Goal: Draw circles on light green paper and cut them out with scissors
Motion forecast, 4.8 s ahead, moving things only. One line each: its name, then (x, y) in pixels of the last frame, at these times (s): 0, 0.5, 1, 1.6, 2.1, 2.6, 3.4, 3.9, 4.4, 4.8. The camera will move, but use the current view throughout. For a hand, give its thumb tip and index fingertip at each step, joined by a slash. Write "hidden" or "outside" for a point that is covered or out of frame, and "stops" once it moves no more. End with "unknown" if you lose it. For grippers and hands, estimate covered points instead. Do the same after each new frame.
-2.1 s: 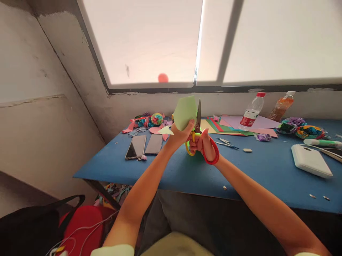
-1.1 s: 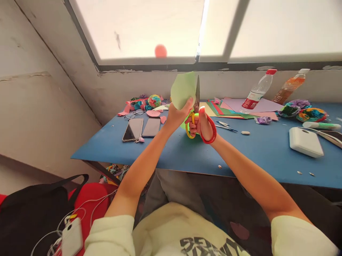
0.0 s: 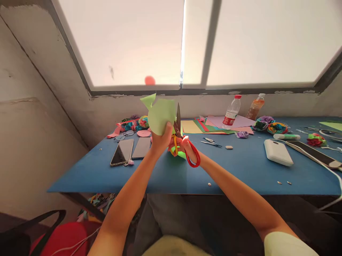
right hand: (187, 136)/(168, 149) (185, 137)/(169, 150) (189, 134)/(174, 150) (189, 131)/(176, 147) (187, 132)/(176, 147) (186, 134)/(175, 146) (184, 137)/(168, 146) (188, 132)/(171, 147) stops

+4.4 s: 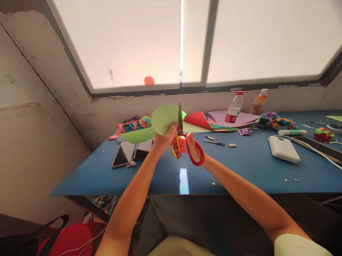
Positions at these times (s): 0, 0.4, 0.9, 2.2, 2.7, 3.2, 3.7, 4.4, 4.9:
left hand: (178, 123)/(171, 133) (178, 123)/(171, 134) (175, 124)/(170, 135) (175, 120)/(171, 133) (175, 120)/(171, 133) (177, 121)/(173, 135) (177, 120)/(172, 135) (170, 122)/(163, 130) (172, 119)/(166, 132)
right hand: (189, 131)/(175, 147) (191, 130)/(174, 146) (189, 132)/(175, 146) (188, 134)/(171, 145) (190, 135)/(173, 146) (189, 132)/(174, 145) (189, 133)/(174, 146) (183, 133)/(179, 146) (188, 139)/(172, 146)

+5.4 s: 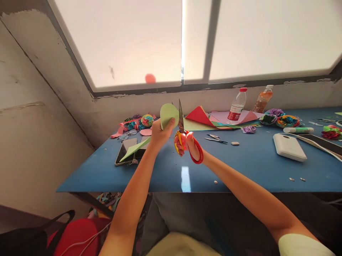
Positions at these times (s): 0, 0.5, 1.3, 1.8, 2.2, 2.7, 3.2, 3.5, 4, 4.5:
scissors with red and yellow handles: (184, 136) (184, 135) (186, 133) (187, 138) (187, 138) (187, 138) (187, 139) (187, 138) (187, 140) (190, 147)
light green paper sheet: (168, 115) (167, 115) (164, 116) (149, 133) (151, 130) (155, 129) (156, 131) (156, 131) (154, 130) (171, 121)
left hand: (174, 119)/(168, 131) (173, 120)/(167, 129) (172, 120)/(174, 128) (171, 128)/(170, 133) (169, 130)/(169, 137) (170, 130)/(171, 137) (171, 132)/(168, 135) (171, 132)/(168, 135) (169, 129)/(165, 134) (172, 124)/(165, 132)
right hand: (188, 131)/(177, 144) (186, 132)/(181, 144) (181, 128)/(183, 141) (185, 131)/(185, 142) (182, 132)/(185, 142) (183, 128)/(185, 142) (186, 125)/(185, 142) (186, 125)/(186, 141) (181, 133)/(188, 141) (184, 137)/(188, 135)

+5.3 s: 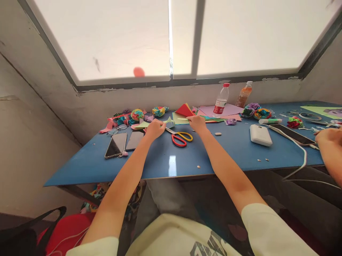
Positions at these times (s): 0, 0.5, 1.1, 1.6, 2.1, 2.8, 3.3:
light green paper sheet: (166, 123) (165, 122) (140, 128) (141, 127) (156, 130) (154, 124) (154, 124)
clear water bottle with red label: (221, 100) (221, 100) (221, 100) (221, 100) (221, 100) (220, 100) (186, 108)
red bottle cap: (226, 85) (226, 85) (226, 85) (226, 85) (226, 85) (225, 85) (189, 81)
left hand: (165, 124)/(165, 131) (161, 121)/(162, 127) (162, 121)/(165, 122) (162, 120)/(165, 121) (176, 135)/(181, 136) (181, 135)/(184, 137) (177, 127)/(168, 115)
right hand: (190, 121)/(187, 122) (193, 127)/(190, 128) (187, 128)/(184, 129) (180, 126)/(178, 127) unknown

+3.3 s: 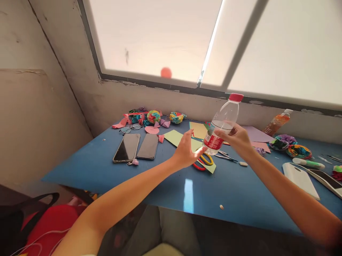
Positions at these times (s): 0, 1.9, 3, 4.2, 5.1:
clear water bottle with red label: (221, 127) (202, 160) outside hidden hidden
red bottle cap: (236, 97) (232, 128) (219, 142) (218, 145) hidden
left hand: (205, 148)/(196, 131) (207, 179)/(211, 150) outside unknown
right hand: (215, 131)/(218, 125) (225, 126)/(218, 133) (215, 141)/(216, 140) (215, 144)/(216, 144) unknown

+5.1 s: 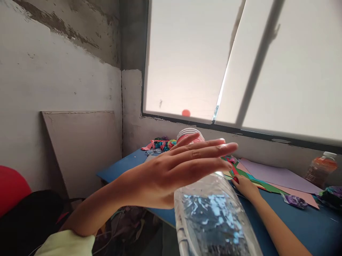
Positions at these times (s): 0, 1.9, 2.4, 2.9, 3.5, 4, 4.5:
clear water bottle with red label: (206, 203) (191, 201) (184, 204) (188, 185) (190, 175) stops
red bottle cap: hidden hidden hidden (225, 163) (197, 147) stops
left hand: (203, 185)/(235, 171) (197, 195)/(202, 184) (184, 216)/(195, 195) unknown

